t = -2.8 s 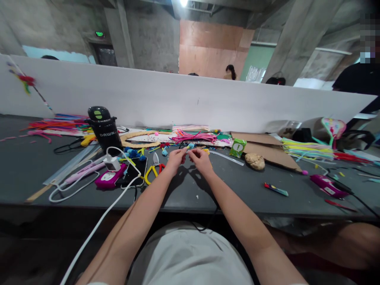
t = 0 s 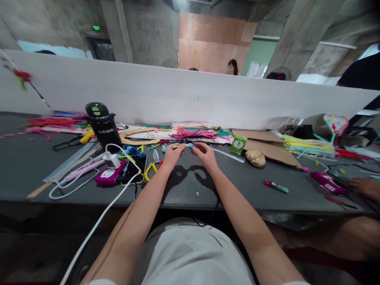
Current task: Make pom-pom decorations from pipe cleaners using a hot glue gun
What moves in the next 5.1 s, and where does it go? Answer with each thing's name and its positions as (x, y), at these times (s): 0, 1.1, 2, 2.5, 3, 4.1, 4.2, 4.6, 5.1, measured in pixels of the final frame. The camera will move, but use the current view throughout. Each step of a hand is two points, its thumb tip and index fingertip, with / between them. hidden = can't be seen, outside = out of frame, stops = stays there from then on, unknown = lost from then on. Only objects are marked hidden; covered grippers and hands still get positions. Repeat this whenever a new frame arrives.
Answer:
light blue pipe-cleaner pom-pom on a stick: (190, 146) (191, 147) (191, 147) (188, 145) (182, 143) stops
left hand: (186, 144)/(184, 151) (188, 145)/(185, 153) (188, 146)/(185, 153) (183, 143)/(182, 151) (177, 143)/(176, 149) stops
right hand: (193, 148)/(193, 145) (193, 148)/(192, 148) (193, 148)/(193, 148) (192, 150)/(191, 151) (205, 162)/(215, 165) (197, 153)/(197, 156) stops

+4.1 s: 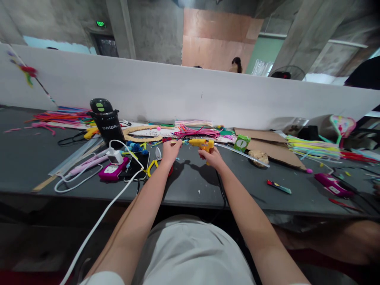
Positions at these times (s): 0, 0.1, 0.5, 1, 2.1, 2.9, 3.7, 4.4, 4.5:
small light blue pipe-cleaner piece: hidden hidden hidden hidden (178, 160) (178, 160) (180, 150) (191, 145) (190, 145)
right hand: (200, 151)/(200, 154) (200, 151)/(200, 154) (200, 151)/(200, 155) (200, 151)/(200, 155) (201, 155)/(205, 154) (183, 162)/(180, 159) (180, 151)/(180, 152) (190, 144)/(189, 147) (190, 145)/(188, 147)

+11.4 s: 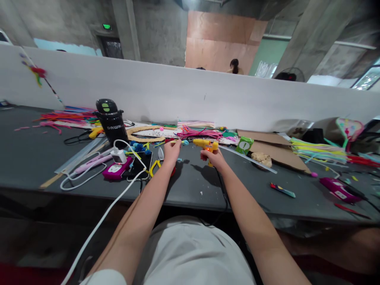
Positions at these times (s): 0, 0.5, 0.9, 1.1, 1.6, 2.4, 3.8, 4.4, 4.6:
light blue pipe-cleaner pom-pom on a stick: (185, 142) (187, 143) (187, 143) (187, 143) (186, 142) (184, 140) (176, 136) (188, 139) (189, 140)
small light blue pipe-cleaner piece: (179, 160) (179, 160) (179, 160) (179, 160) (179, 160) (179, 160) (173, 152) (191, 148) (192, 149)
left hand: (181, 140)/(180, 148) (184, 140)/(182, 149) (184, 140)/(182, 149) (183, 140)/(182, 149) (182, 139)/(181, 148) (179, 137)/(177, 145) (170, 136)/(170, 142) (185, 138)/(187, 144) (187, 139)/(188, 144)
right hand: (202, 151)/(203, 156) (200, 154)/(203, 159) (200, 154)/(204, 160) (200, 154)/(204, 160) (201, 154)/(204, 159) (203, 154)/(205, 153) (174, 153)/(173, 154) (191, 149)/(191, 150) (192, 150)/(192, 152)

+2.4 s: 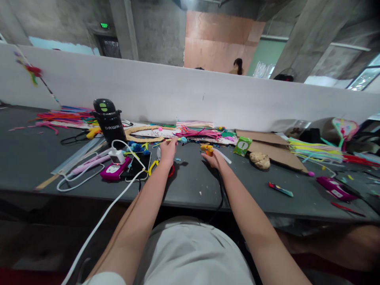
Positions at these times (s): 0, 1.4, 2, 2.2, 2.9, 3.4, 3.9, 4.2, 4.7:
light blue pipe-cleaner pom-pom on a stick: (183, 140) (175, 137) (187, 139) (188, 140) (192, 143) (193, 143) stops
small light blue pipe-cleaner piece: (178, 160) (172, 153) (190, 148) (191, 149) (192, 150) stops
left hand: (177, 137)/(176, 145) (169, 136)/(168, 142) (184, 139)/(186, 144) (186, 139)/(187, 144) (190, 142)/(190, 147) (191, 142)/(191, 148) stops
right hand: (202, 154)/(204, 153) (173, 154)/(172, 154) (190, 149)/(190, 150) (191, 150)/(191, 152) (193, 153)/(190, 149) (192, 150)/(192, 151) (193, 149)/(194, 152) (193, 149)/(194, 151) (193, 150)/(195, 154)

